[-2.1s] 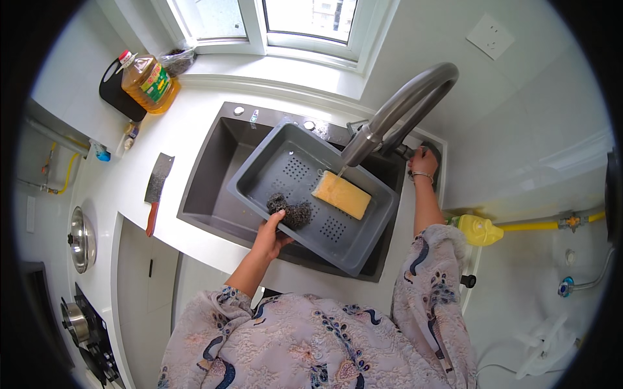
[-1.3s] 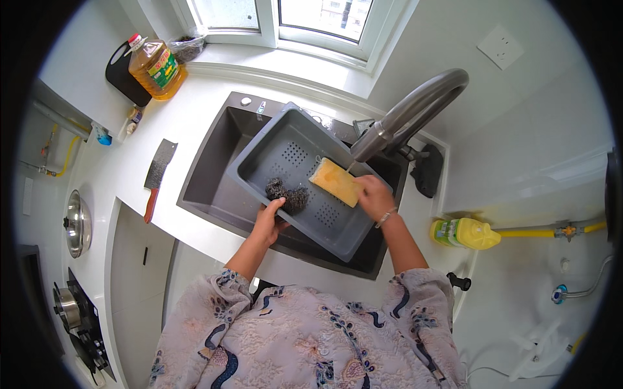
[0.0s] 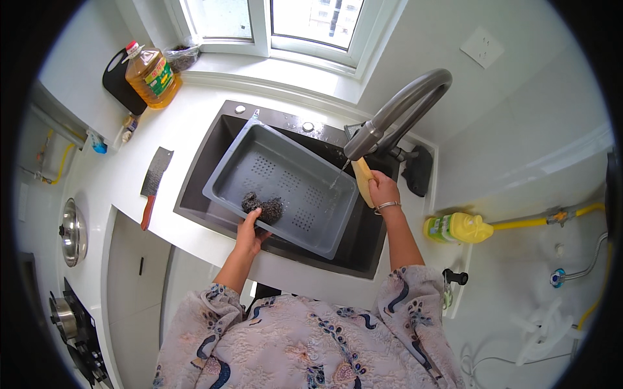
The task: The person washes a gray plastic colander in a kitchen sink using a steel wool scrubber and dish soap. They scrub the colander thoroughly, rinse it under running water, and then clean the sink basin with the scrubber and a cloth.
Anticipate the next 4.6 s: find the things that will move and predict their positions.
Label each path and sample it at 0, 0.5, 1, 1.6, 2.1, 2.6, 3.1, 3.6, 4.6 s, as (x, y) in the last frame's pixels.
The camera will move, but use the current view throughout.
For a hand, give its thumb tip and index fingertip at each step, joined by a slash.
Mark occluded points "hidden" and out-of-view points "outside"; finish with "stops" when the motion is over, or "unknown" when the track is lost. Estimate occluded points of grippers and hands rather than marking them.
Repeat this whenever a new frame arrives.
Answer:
gray plastic colander: (282, 187) (275, 193) (308, 189) (283, 201) (316, 194) (325, 200) (315, 196) (298, 157) (305, 196)
yellow sponge: (364, 181) (336, 127) (326, 124) stops
steel wool scrubber: (263, 207) (263, 207) (276, 199) (287, 196) (287, 196) (305, 155) (344, 205) (352, 218) (343, 232)
left hand: (257, 209)/(258, 208) (252, 216)/(254, 213) (277, 211)/(276, 209) (263, 226)/(261, 225) (290, 218)/(287, 214) (292, 224)/(290, 220) (286, 216)/(291, 215) (267, 191)/(261, 185) (284, 210)/(288, 209)
right hand: (374, 179)/(371, 171) (348, 142)/(348, 134) (290, 214)/(281, 200) (302, 187)/(291, 187) (296, 207)/(291, 195) (296, 168)/(301, 155) (348, 208)/(348, 197) (352, 219)/(359, 207) (346, 237)/(353, 228)

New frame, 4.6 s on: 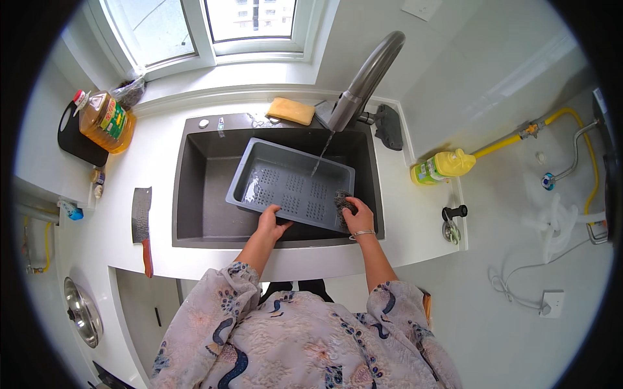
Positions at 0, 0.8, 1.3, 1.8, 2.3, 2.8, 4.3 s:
steel wool scrubber: (344, 203) (330, 197) (336, 207) (336, 198) (324, 200) (325, 193) (398, 155)
yellow dish soap bottle: (442, 166) (442, 166) (442, 166) (442, 166) (442, 166) (437, 168) (415, 168)
left hand: (278, 205)/(280, 203) (293, 204)/(283, 204) (272, 204)/(267, 204) (335, 198)/(330, 192) (318, 197)/(316, 190) (321, 191)/(318, 186) (392, 154)/(388, 147)
right hand: (346, 209)/(349, 198) (336, 196)/(335, 189) (342, 201)/(341, 193) (341, 198)/(343, 193) (337, 199)/(337, 191) (466, 163)/(467, 154) (423, 136)/(421, 134)

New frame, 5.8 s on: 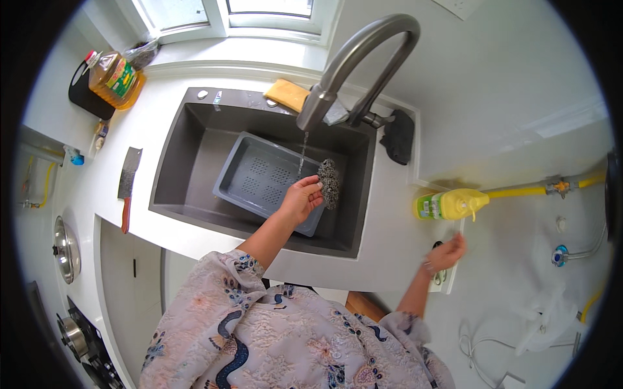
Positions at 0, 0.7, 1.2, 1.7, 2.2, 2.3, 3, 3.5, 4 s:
gray plastic colander: (270, 182) (270, 182) (286, 184) (280, 184) (235, 161) (229, 160) (237, 181) (246, 175) (243, 166)
steel wool scrubber: (329, 183) (288, 202) (298, 205) (288, 197) (262, 186) (263, 187) (261, 160) (207, 154) (203, 191)
left hand: (319, 183)/(319, 178) (253, 185)/(250, 175) (244, 186)/(242, 189) (237, 195)/(236, 187) (194, 184)/(180, 152) (189, 180)/(175, 146) (189, 207)/(194, 193) (196, 200)/(199, 186) (192, 193)/(195, 181)
right hand: (452, 239)/(459, 234) (292, 200)/(292, 200) (300, 205)/(304, 204) (288, 197)/(295, 195) (261, 187)/(269, 184) (262, 188)/(270, 185) (261, 160)/(263, 158) (207, 162)/(206, 155) (207, 197)/(204, 190)

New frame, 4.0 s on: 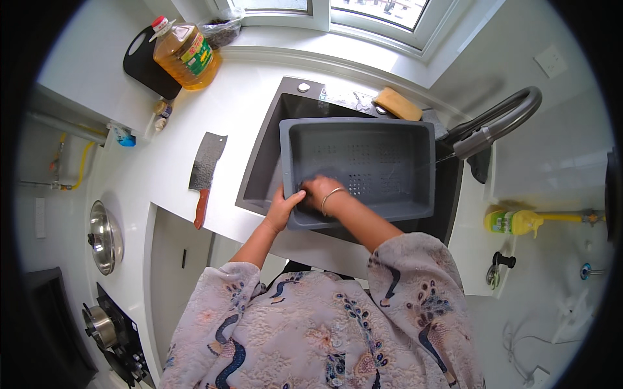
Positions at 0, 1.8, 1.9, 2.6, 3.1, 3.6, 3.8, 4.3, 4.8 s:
gray plastic colander: (357, 171) (349, 172) (349, 173) (315, 182) (329, 187) stops
steel wool scrubber: (306, 191) (303, 207) (308, 206) (326, 209) (351, 172) (311, 160) (312, 156) (378, 165) (381, 164)
left hand: (303, 194)/(300, 180) (296, 197)/(290, 177) (296, 197)/(289, 177) (269, 209)/(262, 187) (273, 207)/(270, 190) (273, 208)/(272, 189) (271, 212)/(271, 193) (276, 212)/(272, 179) (273, 210)/(272, 181)
right hand: (311, 197)/(306, 190) (309, 210)/(306, 205) (316, 210)/(312, 204) (329, 213)/(326, 207) (341, 189)/(345, 179) (314, 177)/(311, 158) (318, 168)/(309, 156) (370, 179)/(376, 166) (376, 176)/(378, 166)

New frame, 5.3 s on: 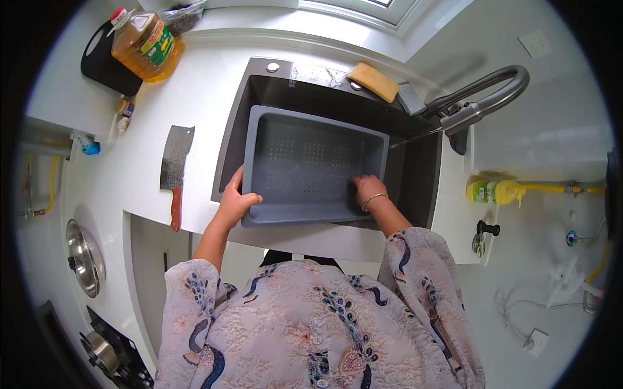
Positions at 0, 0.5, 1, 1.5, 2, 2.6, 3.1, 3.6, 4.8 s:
gray plastic colander: (314, 168) (317, 169) (312, 176) (325, 177) (315, 166) (327, 165) (326, 169) (321, 172) (311, 169)
steel wool scrubber: (355, 186) (353, 204) (310, 167) (292, 148) (344, 178) (301, 121) (320, 108) (383, 129) (321, 202)
left hand: (257, 198)/(251, 165) (256, 199)/(251, 167) (251, 209)/(250, 191) (266, 208)/(265, 191) (258, 195)/(256, 173) (275, 192)/(267, 160) (275, 196)/(266, 163) (265, 199)/(262, 166) (248, 182)/(249, 165)
right hand: (358, 193)/(353, 186) (349, 204)/(344, 201) (321, 167)/(319, 162) (294, 155)/(292, 151) (346, 182)/(344, 179) (307, 139)/(304, 121) (323, 126)/(322, 115) (375, 144)/(381, 128) (323, 212)/(320, 204)

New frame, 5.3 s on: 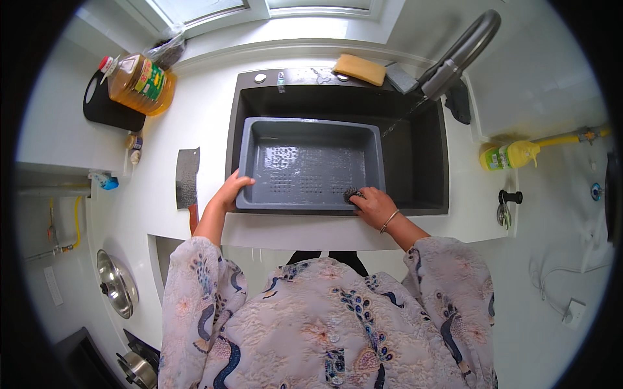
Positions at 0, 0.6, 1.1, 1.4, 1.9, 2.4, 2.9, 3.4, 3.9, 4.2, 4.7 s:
gray plastic colander: (310, 164) (303, 149) (303, 142) (316, 144) (328, 162) (339, 161) (337, 158) (336, 159) (330, 156) (331, 154) (340, 152)
steel wool scrubber: (352, 195) (334, 190) (333, 196) (335, 156) (279, 105) (326, 84) (255, 146) (279, 153) (317, 66) (322, 95) (285, 135)
left hand: (252, 179)/(252, 172) (263, 168)/(264, 175) (275, 164)/(282, 163) (289, 164)/(280, 156) (307, 178)/(290, 167) (311, 185)/(297, 170) (311, 177)/(293, 167) (308, 181)/(293, 166) (309, 184)/(291, 170) (310, 180)/(293, 166) (307, 179)/(299, 168)
right hand: (356, 209)/(354, 201) (341, 203)/(336, 200) (343, 210)/(338, 203) (335, 165)/(332, 152) (282, 112)/(273, 108) (326, 80)/(328, 78) (262, 145)/(260, 144) (281, 154)/(280, 140) (318, 79)/(319, 66) (318, 106)/(319, 94) (286, 123)/(289, 114)

